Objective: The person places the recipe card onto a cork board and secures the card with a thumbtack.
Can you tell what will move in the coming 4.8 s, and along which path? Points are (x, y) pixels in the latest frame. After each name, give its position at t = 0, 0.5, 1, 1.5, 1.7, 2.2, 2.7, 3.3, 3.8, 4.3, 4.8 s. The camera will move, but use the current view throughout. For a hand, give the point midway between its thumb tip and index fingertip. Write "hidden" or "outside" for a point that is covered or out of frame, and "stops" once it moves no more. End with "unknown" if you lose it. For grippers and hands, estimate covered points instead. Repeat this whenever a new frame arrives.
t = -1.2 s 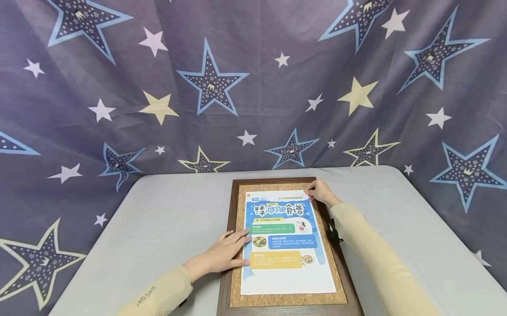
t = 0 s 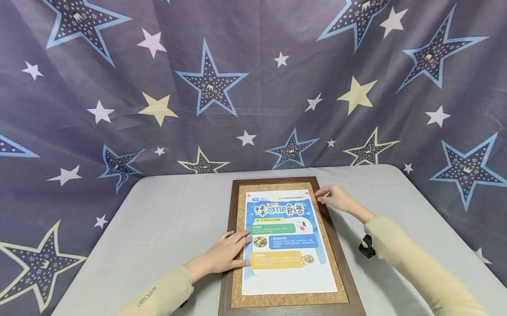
pink thumbtack: hidden hidden (356, 207) (356, 207) (356, 207) (356, 210) (355, 211) (356, 213) (356, 213) (354, 213) (349, 215)
right hand: (312, 196) (326, 198) (341, 203) (347, 209) (348, 210) (347, 212) (348, 212) (348, 213) (348, 213) (346, 213) (341, 213)

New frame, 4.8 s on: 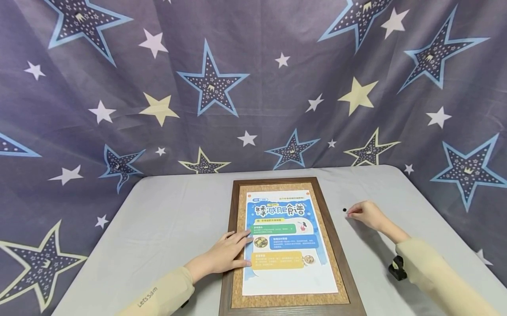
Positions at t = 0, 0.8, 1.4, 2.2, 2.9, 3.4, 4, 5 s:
pink thumbtack: (349, 216) (341, 223) (326, 232) (300, 245) (281, 263) (270, 273) (259, 280) (253, 286)
right hand: (342, 214) (333, 222) (320, 231) (293, 244) (275, 260) (264, 271) (253, 277) (248, 283)

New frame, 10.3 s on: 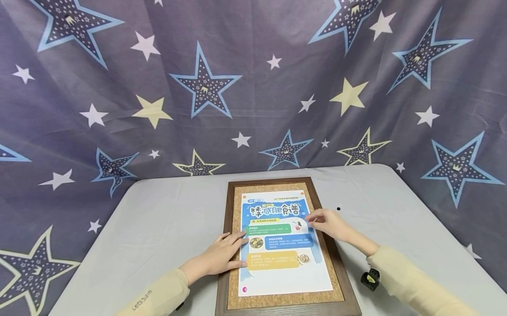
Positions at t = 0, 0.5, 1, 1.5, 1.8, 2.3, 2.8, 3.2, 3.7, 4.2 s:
black thumbtack: (338, 208) (338, 208) (338, 208) (338, 208) (338, 208) (339, 208) (338, 208) (338, 210) (335, 212) (330, 218)
right hand: (302, 221) (319, 211) (329, 208) (332, 208) (332, 208) (332, 209) (333, 209) (332, 210) (329, 212) (325, 217)

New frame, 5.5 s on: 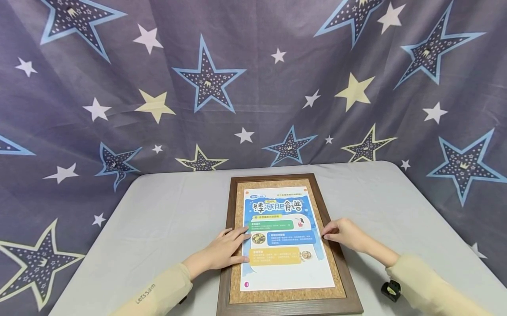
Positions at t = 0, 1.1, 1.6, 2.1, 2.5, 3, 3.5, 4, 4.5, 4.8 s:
black thumbtack: (324, 237) (322, 261) (323, 270) (326, 279) (327, 282) stops
right hand: (317, 235) (316, 259) (318, 268) (321, 276) (323, 279) stops

